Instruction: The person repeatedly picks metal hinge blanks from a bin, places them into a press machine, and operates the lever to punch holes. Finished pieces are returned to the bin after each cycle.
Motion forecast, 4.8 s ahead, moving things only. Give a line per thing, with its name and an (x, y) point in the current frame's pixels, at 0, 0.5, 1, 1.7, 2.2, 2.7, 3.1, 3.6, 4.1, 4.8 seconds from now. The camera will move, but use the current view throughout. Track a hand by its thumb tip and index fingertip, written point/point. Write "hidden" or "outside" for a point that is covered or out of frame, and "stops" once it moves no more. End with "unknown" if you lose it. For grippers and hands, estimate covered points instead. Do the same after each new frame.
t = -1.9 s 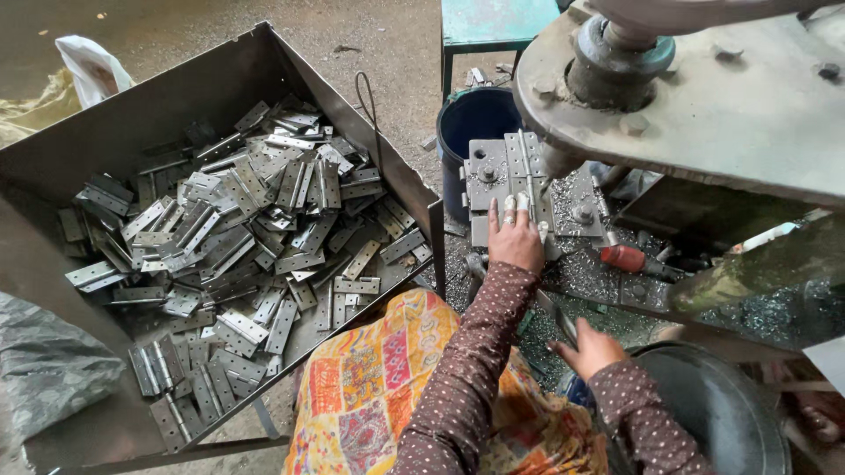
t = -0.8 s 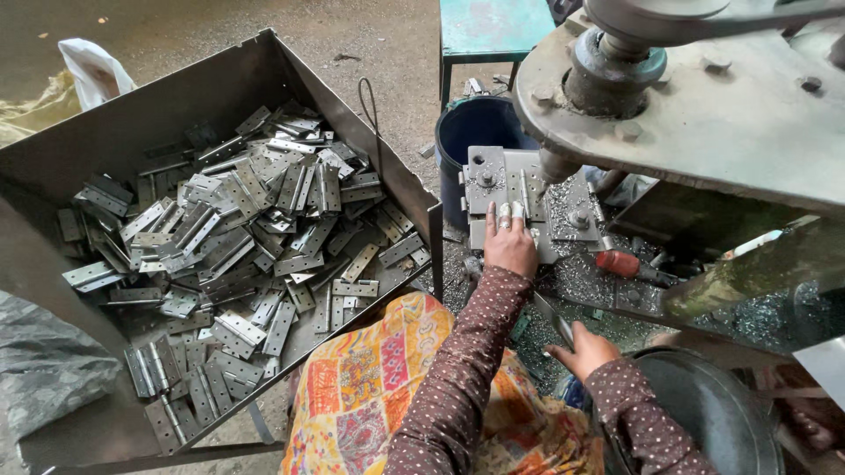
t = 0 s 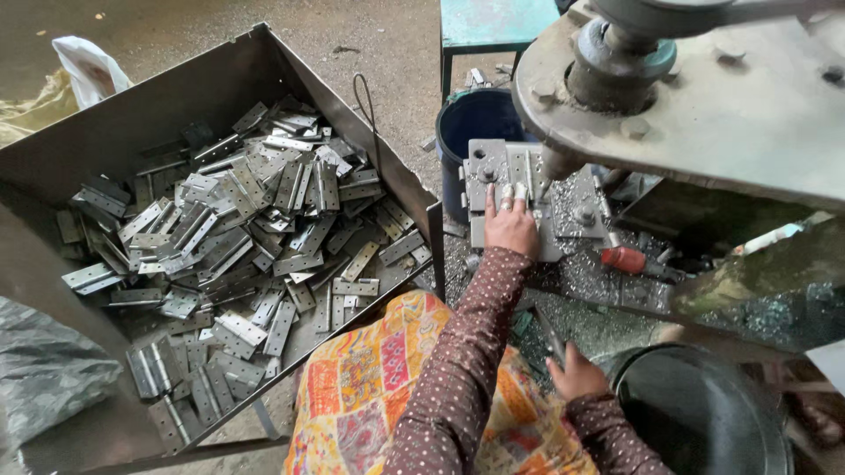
metal press lever handle: (554, 343) (566, 319) (562, 317) (566, 324) (553, 338) (554, 339) (559, 342) (568, 331) (597, 324) (624, 327)
steel butt hinge: (528, 173) (540, 257) (527, 217) (534, 223) (533, 216) (532, 201) (530, 186) (531, 175) stops
left hand: (531, 216)/(525, 223) (538, 283)/(534, 262) (535, 239)/(537, 223) (534, 256)/(528, 245) (530, 249)/(526, 245) (532, 235)/(527, 231) (534, 219)/(526, 220) (538, 215)/(530, 221) (439, 242)/(427, 226) (368, 252)/(356, 241)
right hand: (544, 355)/(564, 341) (560, 327)/(579, 311) (559, 329)/(579, 309) (563, 335)/(577, 317) (544, 361)/(566, 347) (547, 355)/(566, 345) (554, 355)/(575, 343) (555, 351)/(584, 345) (586, 348)/(609, 341) (612, 354)/(630, 339)

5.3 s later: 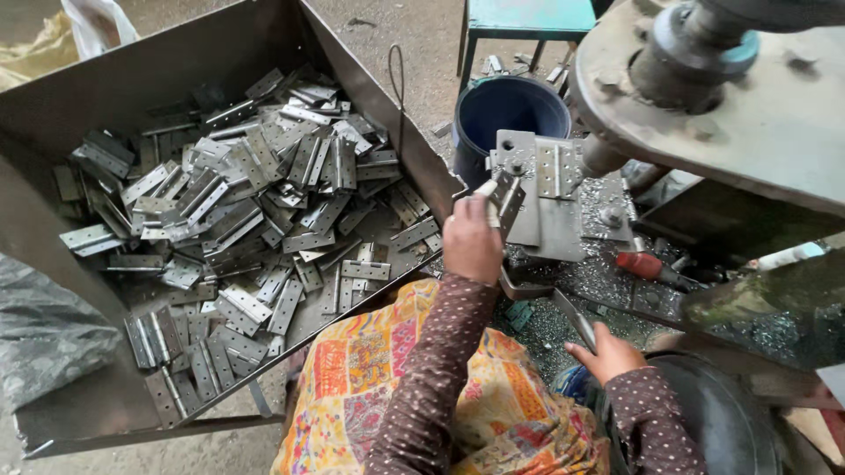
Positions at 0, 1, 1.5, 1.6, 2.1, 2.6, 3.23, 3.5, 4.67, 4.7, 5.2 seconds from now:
metal press lever handle: (581, 325) (563, 329) (556, 334) (560, 328) (559, 333) (562, 336) (558, 339) (571, 321) stops
steel butt hinge: (556, 172) (556, 172) (556, 158) (557, 159) (557, 146) hidden hidden hidden hidden hidden hidden
steel butt hinge: (506, 205) (550, 209) (552, 206) (553, 208) (553, 194) (550, 182) (551, 181) (552, 168) (547, 215) (543, 216) (547, 234)
left hand: (492, 217)/(484, 200) (545, 241)/(537, 238) (545, 240)/(538, 236) (545, 236)/(539, 231) (551, 229)/(542, 232) (548, 220)/(540, 226) (546, 222)/(539, 225) (548, 212)/(542, 215) (565, 233)/(563, 227) (564, 231)/(562, 223) (547, 263)/(531, 235)
right hand: (568, 345)/(596, 340) (551, 348)/(578, 341) (544, 351)/(564, 342) (550, 347)/(576, 328) (549, 352)/(572, 336) (552, 350)/(569, 353) (547, 350)/(570, 338) (557, 345)/(584, 338) (576, 324)/(596, 306) stops

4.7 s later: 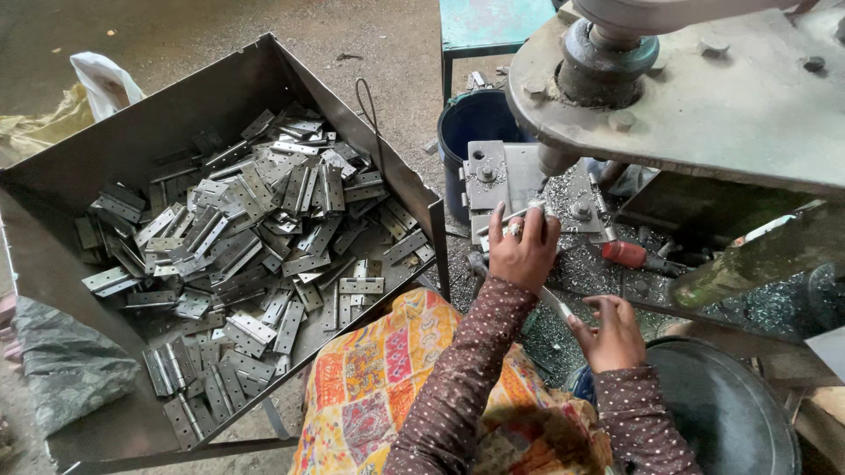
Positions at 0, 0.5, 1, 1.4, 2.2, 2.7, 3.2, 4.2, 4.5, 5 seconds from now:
metal press lever handle: (564, 310) (564, 312) (561, 335) (570, 322) (564, 340) (568, 338) (611, 299) (596, 311) (577, 314) (571, 318)
steel butt hinge: (523, 218) (531, 234) (534, 212) (533, 198) (530, 186) (532, 173) stops
steel butt hinge: (305, 265) (305, 265) (305, 265) (305, 265) (305, 265) (305, 265) (305, 265) (385, 254) (484, 216) (533, 217)
left hand: (547, 230)/(544, 222) (537, 263)/(519, 237) (538, 231)/(530, 214) (539, 225)/(530, 217) (533, 225)/(527, 224) (542, 214)/(535, 212) (390, 247)/(366, 232) (391, 261)/(376, 249) (487, 232)/(470, 211) (535, 247)/(528, 226)
right hand: (572, 320)/(589, 300) (575, 321)/(588, 303) (552, 355)/(572, 336) (556, 347)/(582, 334) (556, 355)/(576, 345) (561, 348)/(583, 343) (601, 325)/(621, 306) (588, 333)/(613, 331) (568, 333)/(594, 327) (561, 337)/(587, 327)

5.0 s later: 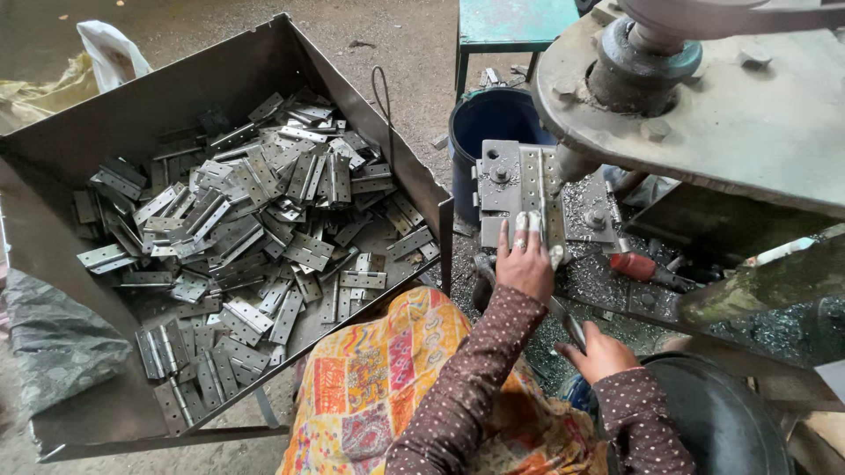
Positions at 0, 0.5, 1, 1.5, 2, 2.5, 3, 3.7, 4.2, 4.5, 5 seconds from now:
metal press lever handle: (572, 326) (564, 341) (571, 334) (574, 323) (576, 319) (572, 327) (562, 343) (566, 316) (567, 317) (569, 318) (564, 343)
steel butt hinge: (540, 173) (540, 163) (540, 154) (539, 154) (538, 150) hidden hidden hidden hidden hidden hidden
steel butt hinge: (544, 222) (538, 214) (544, 201) (543, 203) (542, 195) (542, 183) (541, 173) (556, 246) (529, 220) (544, 223) (545, 216)
left hand: (541, 252)/(536, 230) (535, 237)/(527, 222) (545, 232)/(539, 234) (546, 237)/(537, 237) (542, 233)/(535, 234) (545, 220)/(535, 221) (543, 213)/(536, 219) (558, 255)/(555, 252) (530, 247)/(506, 225) (543, 253)/(538, 237) (543, 247)/(537, 239)
right hand: (561, 344)/(588, 336) (553, 359)/(577, 348) (563, 357)/(588, 350) (562, 346)/(589, 341) (565, 347)/(591, 338) (561, 352)/(590, 343) (554, 356)/(572, 347) (579, 320)/(601, 299) (578, 325)/(594, 310) (579, 327)/(596, 312) (551, 363)/(575, 350)

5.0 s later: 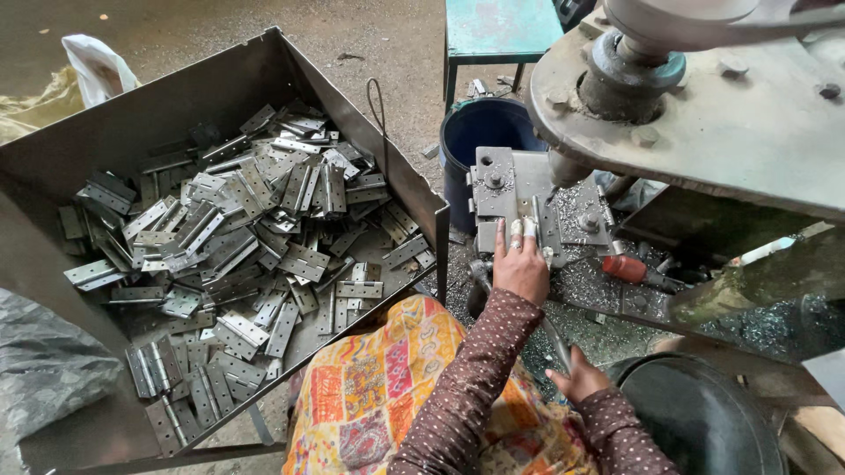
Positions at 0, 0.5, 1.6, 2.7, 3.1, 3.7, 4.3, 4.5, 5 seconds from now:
metal press lever handle: (558, 347) (558, 347) (572, 348) (603, 328) (570, 328) (557, 348) stops
steel butt hinge: (537, 222) (537, 208) (539, 179) (535, 184) (535, 184) (532, 174) (532, 171) (532, 172) (528, 160)
steel butt hinge: (304, 263) (304, 263) (304, 263) (353, 260) (532, 236) (534, 222) (535, 219) (534, 219) (534, 206)
left hand: (536, 253)/(530, 245) (539, 246)/(530, 244) (554, 231)/(542, 234) (348, 265)/(328, 245) (538, 265)/(519, 240) (532, 251)/(524, 237) (534, 245)/(527, 233) (533, 253)/(527, 240) (533, 249)/(527, 249)
right hand: (547, 368)/(570, 354) (549, 369)/(570, 358) (559, 362)/(581, 358) (594, 352)/(620, 351) (560, 348)/(585, 337) (551, 361)/(570, 351) (547, 358)/(564, 355) (546, 362)/(569, 349) (547, 363)/(571, 349)

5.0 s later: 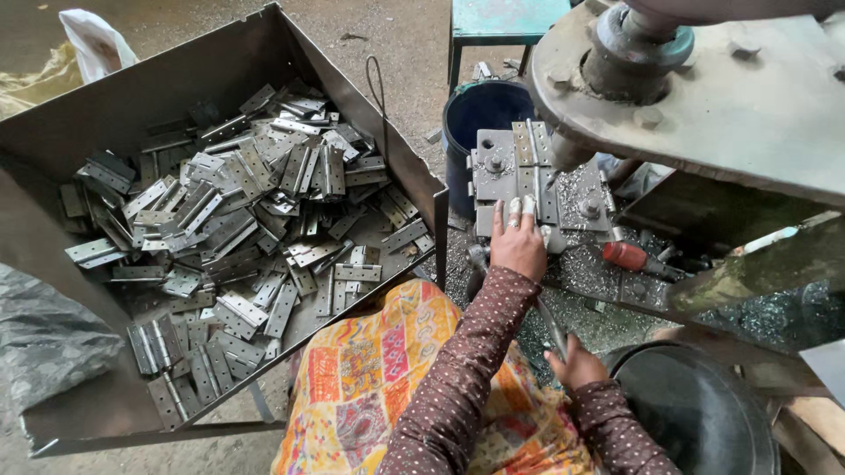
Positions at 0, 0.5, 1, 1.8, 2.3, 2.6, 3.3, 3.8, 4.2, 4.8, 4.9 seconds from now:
metal press lever handle: (554, 332) (556, 335) (556, 338) (562, 312) (561, 315) (562, 315) (559, 328) (563, 316) (559, 331) (564, 326) (568, 313)
steel butt hinge: (536, 191) (536, 179) (536, 166) (543, 239) (492, 204) (494, 202) (536, 212) (537, 210) (538, 207) (539, 195) (538, 190)
left hand: (534, 235)/(528, 235) (536, 216)/(529, 217) (542, 207)/(532, 214) (546, 249)/(545, 244) (508, 239)/(500, 205) (527, 245)/(528, 216) (542, 233)/(530, 214) (536, 236)/(528, 219) (536, 239)/(530, 226) (540, 237)/(534, 231) (539, 232)/(533, 228)
right hand: (544, 349)/(569, 336) (548, 354)/(570, 341) (549, 354)/(570, 348) (555, 326)/(573, 317) (553, 327)/(570, 315) (552, 327)/(572, 315) (550, 342)/(577, 326) (550, 341)/(576, 327) (545, 352)/(566, 333) (551, 349)/(579, 338) (558, 342)/(588, 330)

